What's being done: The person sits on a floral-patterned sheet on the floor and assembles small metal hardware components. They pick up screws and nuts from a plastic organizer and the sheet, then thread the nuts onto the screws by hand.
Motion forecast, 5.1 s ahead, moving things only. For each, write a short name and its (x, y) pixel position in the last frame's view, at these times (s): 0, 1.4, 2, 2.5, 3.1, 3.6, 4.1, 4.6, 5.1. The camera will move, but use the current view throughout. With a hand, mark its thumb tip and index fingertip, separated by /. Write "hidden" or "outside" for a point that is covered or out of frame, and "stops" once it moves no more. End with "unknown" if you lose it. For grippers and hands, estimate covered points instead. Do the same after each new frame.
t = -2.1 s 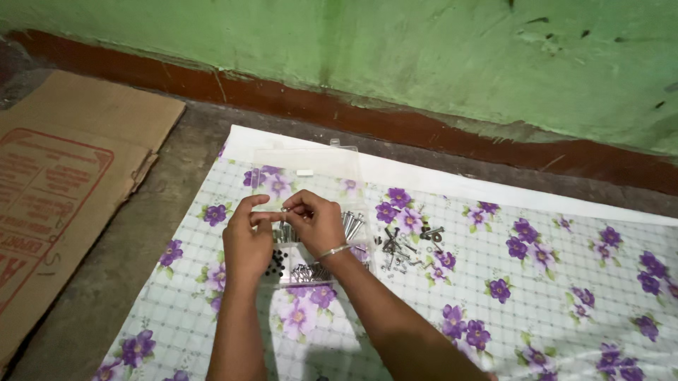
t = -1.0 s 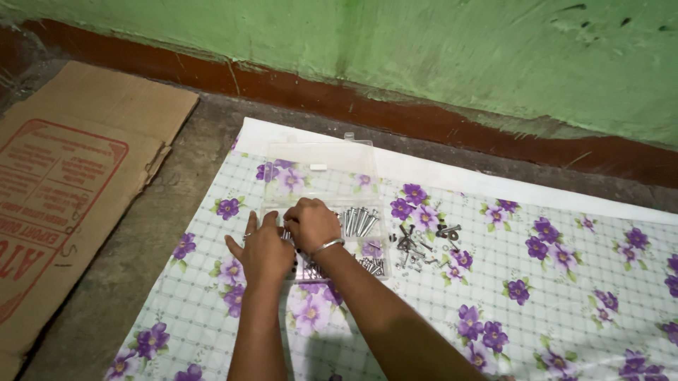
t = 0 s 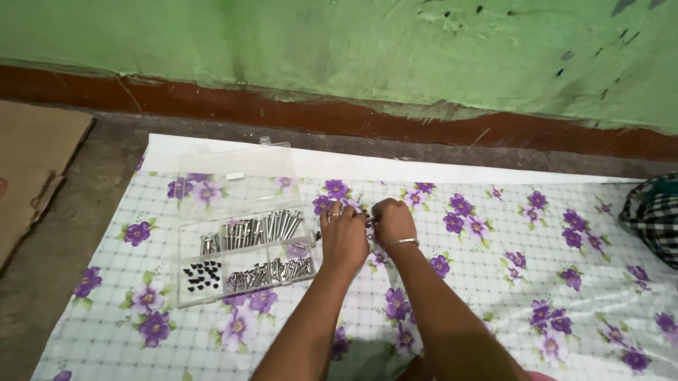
left hand: (356, 233)/(363, 219) (252, 231)/(249, 224) (254, 229)/(253, 219) (258, 227)/(254, 215) (256, 226)/(253, 212) (255, 228)/(251, 210) (253, 227)/(248, 208) (246, 222)/(236, 205) (241, 221)/(225, 196)
right hand: (381, 218)/(376, 218) (259, 229)/(252, 221) (261, 228)/(258, 220) (261, 227)/(260, 220) (260, 227)/(262, 220) (258, 226)/(264, 219) (259, 224)/(260, 218) (265, 216)/(263, 207) (267, 219)/(261, 207)

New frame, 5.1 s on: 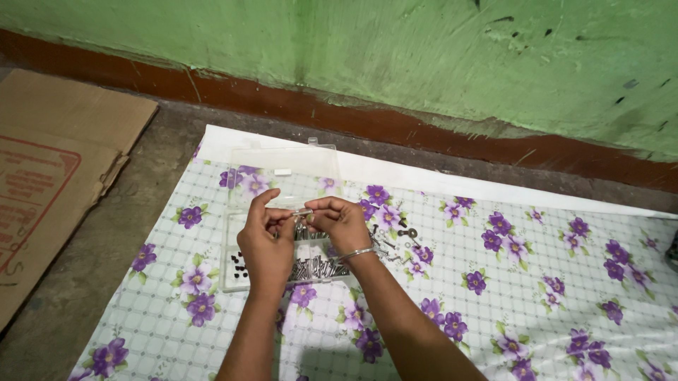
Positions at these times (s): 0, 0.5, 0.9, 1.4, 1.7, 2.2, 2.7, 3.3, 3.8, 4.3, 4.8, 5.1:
silver screw with wide round head: (302, 213) (303, 212) (301, 213) (301, 212) (301, 210) (302, 209) (290, 209) (253, 217) (246, 223) (239, 229) (232, 235) (232, 235)
left hand: (290, 217)/(278, 192) (290, 222)/(290, 211) (293, 224)/(294, 214) (296, 221)/(295, 210) (295, 220)/(295, 210) (298, 222)/(298, 213) (295, 223)/(283, 208) (228, 241)/(234, 227) (239, 250)/(241, 238) (241, 245)/(241, 236) (334, 235)/(334, 222) (362, 240)/(366, 224)
right hand: (312, 217)/(307, 205) (311, 214)/(309, 202) (304, 217)/(302, 201) (303, 217)/(302, 201) (302, 218)/(301, 202) (302, 219)/(302, 205) (295, 218)/(292, 202) (251, 222)/(252, 216) (246, 229)/(247, 227) (260, 230)/(258, 224) (351, 211)/(349, 208) (374, 224)/(374, 222)

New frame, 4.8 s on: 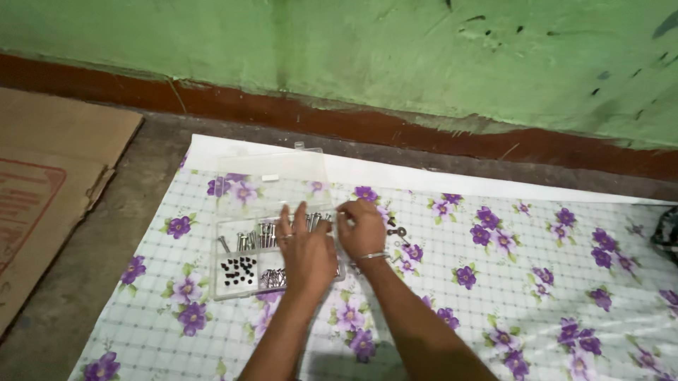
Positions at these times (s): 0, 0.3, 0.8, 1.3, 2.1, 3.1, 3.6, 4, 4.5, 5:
dark metal screw: hidden hidden hidden (303, 225) (288, 224) stops
left hand: (326, 239)/(325, 226) (354, 242)/(357, 227) (347, 236)/(349, 229) (296, 231)/(295, 224) (284, 235)/(281, 229) (289, 233)/(285, 224) (278, 236)/(269, 211) (271, 241)/(242, 224) (275, 242)/(247, 223) (288, 235)/(281, 214)
right hand: (341, 214)/(340, 211) (366, 226)/(365, 223) (357, 227)/(362, 224) (305, 228)/(300, 219) (289, 230)/(285, 222) (294, 226)/(294, 220) stops

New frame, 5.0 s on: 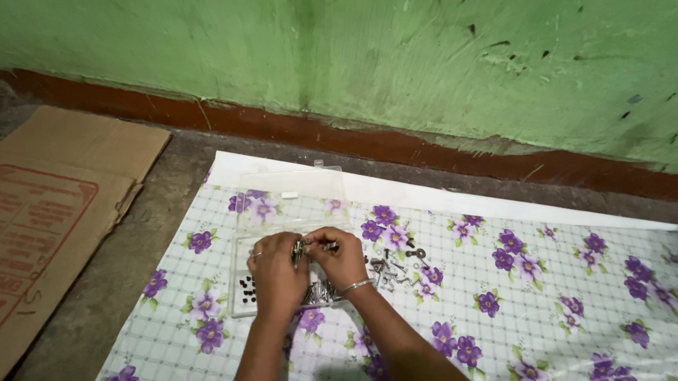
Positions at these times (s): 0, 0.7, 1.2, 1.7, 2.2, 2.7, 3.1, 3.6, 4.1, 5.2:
dark metal screw: (304, 244) (305, 239) (308, 240) (310, 235) (310, 243) (331, 238) (331, 242) (279, 230) (245, 248) (266, 256)
left hand: (303, 259)/(296, 237) (306, 251)/(302, 247) (306, 251)/(298, 242) (301, 259)/(299, 246) (311, 262)/(308, 254) (324, 265)/(320, 255) (327, 265)/(323, 255) (278, 248)/(277, 245) (229, 272)/(237, 262) (264, 260)/(261, 263)
right hand: (309, 249)/(307, 241) (308, 246)/(311, 241) (305, 245)/(312, 241) (313, 242)/(312, 231) (316, 247)/(316, 240) (334, 244)/(334, 238) (333, 243)/(335, 239) (282, 233)/(282, 227) (247, 250)/(248, 245) (271, 253)/(268, 253)

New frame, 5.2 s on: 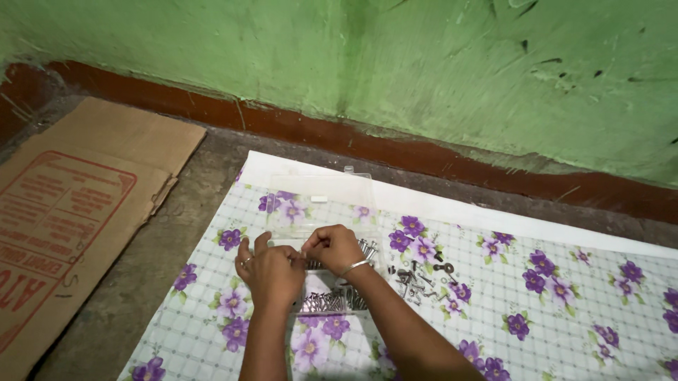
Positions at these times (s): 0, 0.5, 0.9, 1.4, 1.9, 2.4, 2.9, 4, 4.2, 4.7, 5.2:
dark metal screw: (304, 254) (286, 250) (278, 259) (279, 257) (282, 254) (282, 251) (291, 244) (303, 246) stops
left hand: (302, 257)/(299, 260) (277, 264)/(280, 257) (272, 267)/(273, 261) (273, 270)/(278, 258) (272, 268)/(279, 258) (269, 262)/(274, 259) (276, 273)/(284, 265) (280, 275)/(284, 262) (281, 271)/(284, 256) (285, 266)/(289, 257) (283, 270)/(286, 250)
right hand: (309, 251)/(306, 251) (290, 248)/(286, 245) (284, 257)/(281, 257) (284, 255)/(281, 254) (286, 251)/(286, 249) (284, 250)/(284, 249) (293, 245)/(294, 243) (305, 244)/(306, 244) stops

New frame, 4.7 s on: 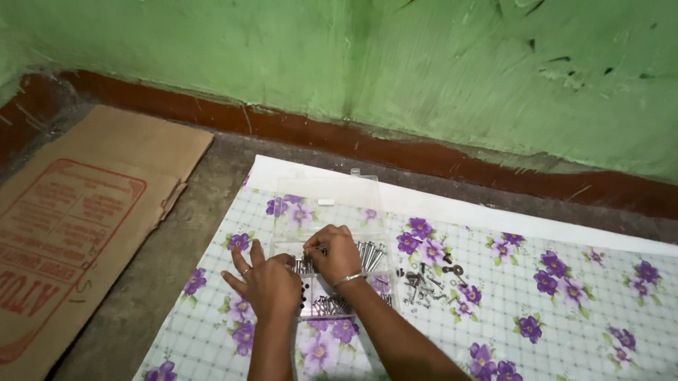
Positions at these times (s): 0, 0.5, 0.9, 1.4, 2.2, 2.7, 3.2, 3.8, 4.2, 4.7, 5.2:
dark metal screw: (306, 251) (307, 249) (305, 250) (305, 251) (304, 248) (310, 250) (323, 246) (360, 260) (363, 259) (380, 249) (375, 255)
left hand: (288, 271)/(292, 261) (286, 275)/(289, 255) (289, 277)/(280, 259) (288, 277)/(290, 266) (285, 268)/(285, 262) (284, 260)/(282, 264) (295, 261)/(285, 260) (360, 275)/(355, 269) (358, 274)/(358, 270) (366, 275)/(366, 258) (377, 272)/(371, 260)
right hand: (308, 250)/(308, 248) (309, 249)/(310, 248) (308, 250)/(308, 248) (307, 250)/(308, 249) (308, 249)/(308, 248) (313, 251)/(313, 250) (324, 246)/(325, 245) (366, 260)/(364, 258) (368, 263)/(364, 255) (382, 253)/(384, 245) (382, 257)/(379, 250)

